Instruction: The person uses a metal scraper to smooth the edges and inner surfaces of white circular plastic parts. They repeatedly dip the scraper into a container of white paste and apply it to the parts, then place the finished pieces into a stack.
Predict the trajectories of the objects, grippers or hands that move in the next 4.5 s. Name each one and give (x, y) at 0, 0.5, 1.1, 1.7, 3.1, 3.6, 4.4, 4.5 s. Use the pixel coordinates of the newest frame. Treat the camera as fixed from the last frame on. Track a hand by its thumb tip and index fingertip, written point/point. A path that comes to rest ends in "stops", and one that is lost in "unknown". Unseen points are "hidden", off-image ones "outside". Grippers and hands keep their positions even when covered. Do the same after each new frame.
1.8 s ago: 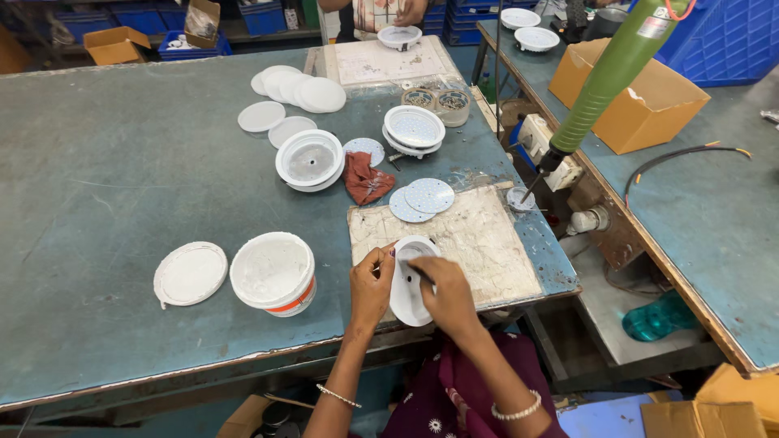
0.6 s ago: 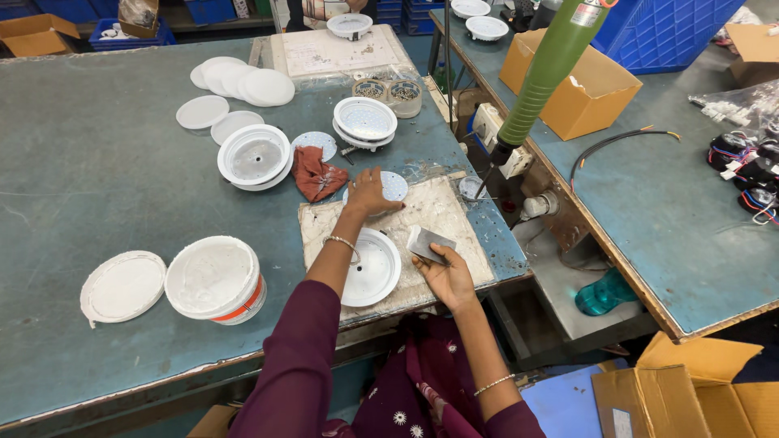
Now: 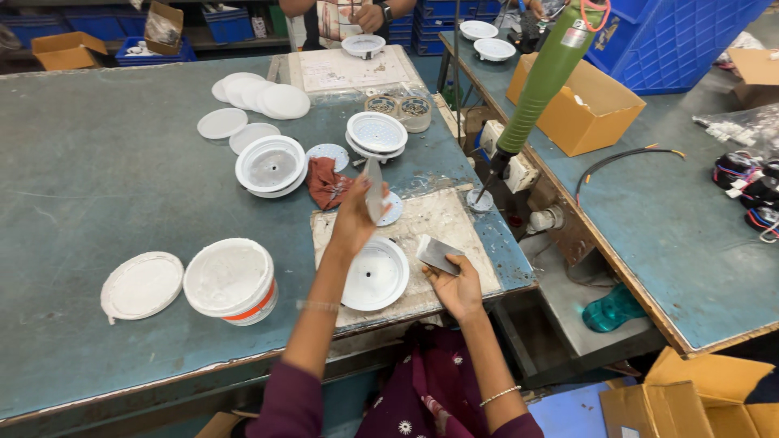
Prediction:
metal scraper: (439, 254) (381, 272) (378, 320) (413, 292) (430, 302) (417, 325) (415, 339) (422, 344)
round LED board: (374, 190) (359, 284) (359, 290) (384, 305) (400, 305) (398, 300) stops
left hand: (365, 183)/(372, 168) (337, 290)/(366, 262) (342, 305)/(367, 265) (384, 332)/(381, 266) (391, 313)/(394, 267) (379, 292)/(399, 268) (358, 275)/(408, 276) (355, 275)/(409, 275)
right hand: (452, 254)/(441, 247) (387, 292)/(386, 262) (386, 329)/(374, 301) (401, 294)/(402, 291) (417, 301)/(416, 282) (408, 323)/(406, 304) (414, 335)/(402, 321) (422, 339)/(411, 325)

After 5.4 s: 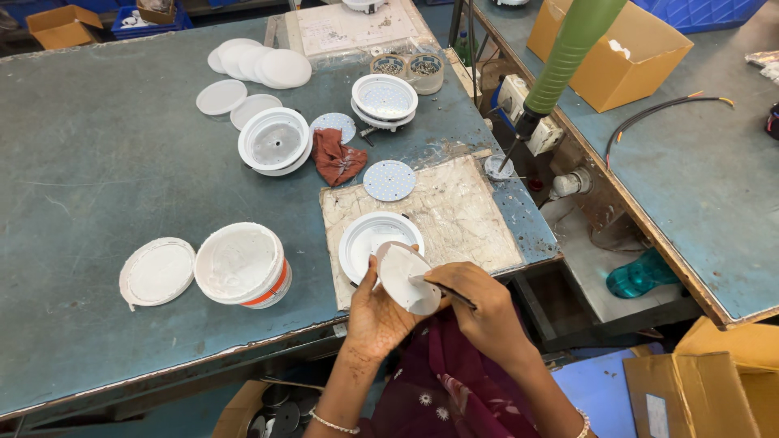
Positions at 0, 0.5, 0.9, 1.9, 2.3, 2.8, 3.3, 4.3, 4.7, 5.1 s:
metal scraper: (444, 290) (458, 301) (447, 283) (439, 307) (447, 286) (459, 287) (436, 325) (432, 319) (477, 267) (465, 225)
round LED board: (408, 279) (402, 279) (412, 291) (402, 292) (410, 290) (415, 290) (419, 289) (394, 277) (344, 254) (388, 245)
left hand: (367, 259)/(414, 249) (366, 265)/(402, 243) (414, 314)/(395, 241) (403, 326)/(381, 242) (400, 318)/(387, 239) (412, 318)/(394, 243) (399, 294)/(412, 250) (350, 269)/(399, 243) (325, 253)/(334, 220) (409, 260)/(373, 219)
right hand: (449, 292)/(433, 276) (454, 303)/(442, 287) (439, 288)/(441, 277) (435, 315)/(427, 298) (447, 289)/(436, 274) (451, 296)/(446, 279) (440, 324)/(427, 302) (438, 323)/(422, 301) (468, 266)/(458, 253) (461, 228)/(459, 216)

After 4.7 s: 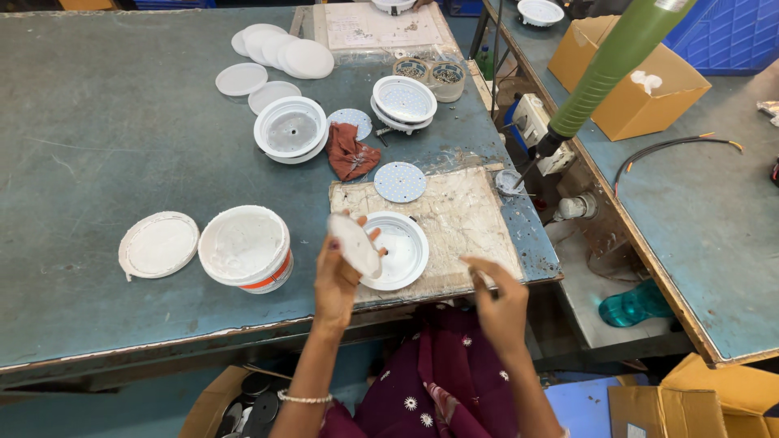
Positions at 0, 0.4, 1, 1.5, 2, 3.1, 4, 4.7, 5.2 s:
metal scraper: (483, 275) (473, 233) (476, 233) (474, 232) (480, 233) (478, 234) (477, 234) (480, 237) (471, 238)
white round plastic housing: (388, 251) (389, 247) (390, 248) (393, 216) (357, 78) outside stops
round LED board: (355, 246) (395, 243) (389, 249) (393, 218) (357, 78) (358, 75) hidden hidden hidden
white round plastic housing: (291, 127) (291, 127) (291, 127) (291, 127) (291, 127) (288, 131) (300, 130) (406, 236) (413, 250)
left hand: (338, 242)/(347, 211) (414, 261)/(383, 215) (369, 252)/(342, 227) (370, 233)/(370, 228) (352, 89)/(330, 98) (316, 101)/(280, 115) (288, 104)/(266, 106) (405, 204)/(416, 194) (423, 269)/(432, 255)
right hand: (474, 274)/(466, 260) (468, 236)/(468, 224) (471, 236)/(471, 225) (471, 235)/(470, 225) (478, 235)/(475, 226) (476, 236)/(473, 224) (475, 236)/(473, 225) (475, 238)/(477, 228) (467, 241)/(470, 231)

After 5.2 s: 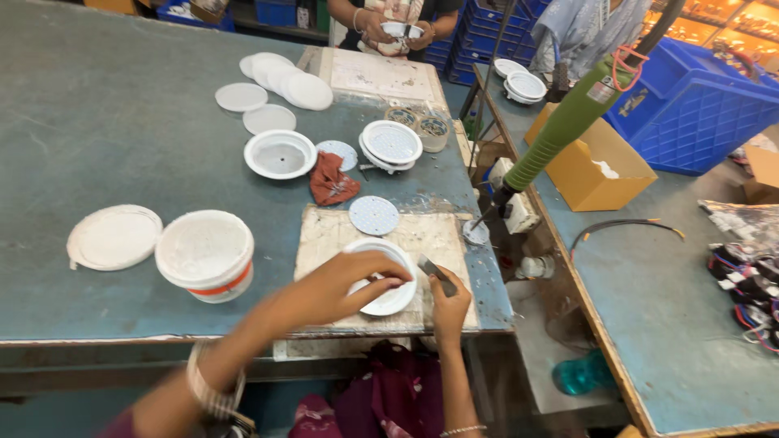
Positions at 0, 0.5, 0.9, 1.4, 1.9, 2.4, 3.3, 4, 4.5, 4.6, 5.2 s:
metal scraper: (436, 275) (449, 273) (391, 234) (219, 274) (229, 280) (215, 256) (203, 256) (237, 232) (357, 233) (384, 255) (385, 267)
white paste tub with orange label: (206, 254) (206, 254) (206, 252) (228, 268) (230, 267) (231, 262) (227, 257) (217, 255) (209, 248) (204, 253) (204, 253)
left hand: (384, 291)/(395, 280) (224, 306)/(126, 264) (230, 291)/(180, 241) (233, 295)/(185, 243) (235, 298)/(185, 244) (232, 296)/(183, 242) (235, 291)/(181, 240) (225, 288)/(185, 238) (219, 287)/(170, 254) (232, 327)/(170, 298) (434, 400)/(437, 351)
right hand: (431, 277)/(435, 268) (443, 274)/(455, 262) (389, 234)/(392, 223) (245, 275)/(218, 273) (243, 275)/(223, 277) (214, 259)/(206, 249) (204, 258)/(203, 238) (240, 233)/(244, 222) (363, 243)/(357, 231) (388, 262)/(383, 248) (391, 273)/(388, 262)

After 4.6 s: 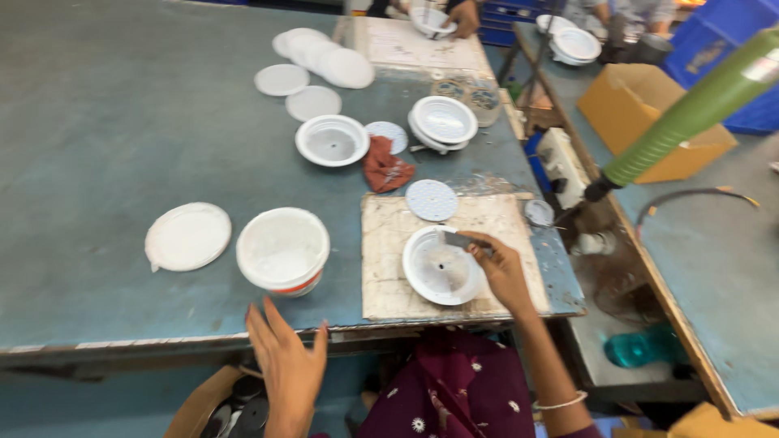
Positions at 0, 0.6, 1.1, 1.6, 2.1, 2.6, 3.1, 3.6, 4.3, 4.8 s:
metal scraper: (465, 242) (462, 253) (483, 255) (479, 254) (478, 263) (476, 275) (454, 275) (488, 277) (482, 271) (470, 313)
white round plastic housing: (442, 265) (442, 265) (442, 265) (442, 265) (454, 276) (451, 274) (461, 279) (474, 279) (482, 281) (477, 275)
left hand: (326, 323)/(267, 298) (581, 404)/(580, 355) (587, 380)/(580, 339) (411, 232)/(398, 229) (433, 246)/(437, 245) (422, 244)/(430, 234) (429, 258)/(431, 240) (450, 264)/(446, 242) (465, 260)/(461, 243) (453, 233)/(465, 237)
right hand: (471, 250)/(463, 234) (470, 259)/(464, 248) (490, 260)/(485, 248) (484, 260)/(480, 248) (487, 270)/(478, 257) (484, 284)/(480, 267) (460, 304)/(456, 277) (490, 279)/(487, 271) (476, 276)/(475, 258) (476, 316)/(461, 296)

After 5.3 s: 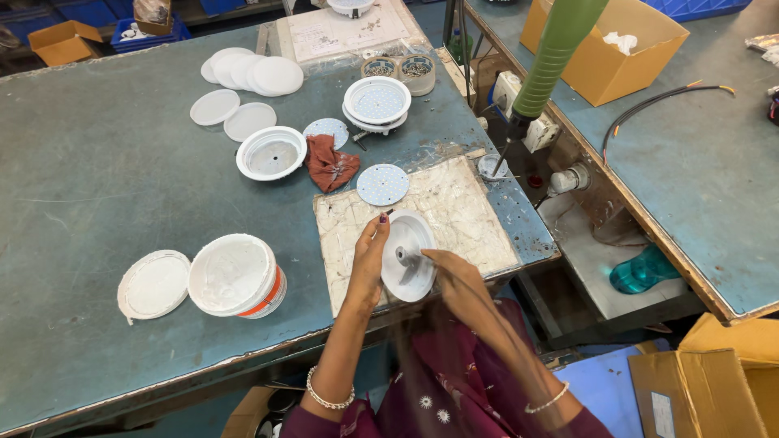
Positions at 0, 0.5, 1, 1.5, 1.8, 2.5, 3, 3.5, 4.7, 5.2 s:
metal scraper: (420, 255) (410, 287) (408, 276) (421, 267) (424, 287) (408, 268) (395, 302) (414, 252) (413, 264) (419, 261)
left hand: (382, 220)/(394, 216) (391, 232)/(391, 220) (385, 237)/(387, 223) (385, 240)/(386, 224) (385, 241)/(386, 226) (372, 249)/(377, 232) (363, 245)/(374, 231) (372, 246)/(378, 231) stops
right hand: (437, 270)/(425, 252) (408, 294)/(407, 276) (414, 286)/(400, 268) (424, 273)/(412, 257) (422, 293)/(414, 278) (400, 271)/(403, 253) (410, 309)/(385, 291) (424, 261)/(417, 242) (430, 276)/(419, 256) (419, 267)/(410, 250)

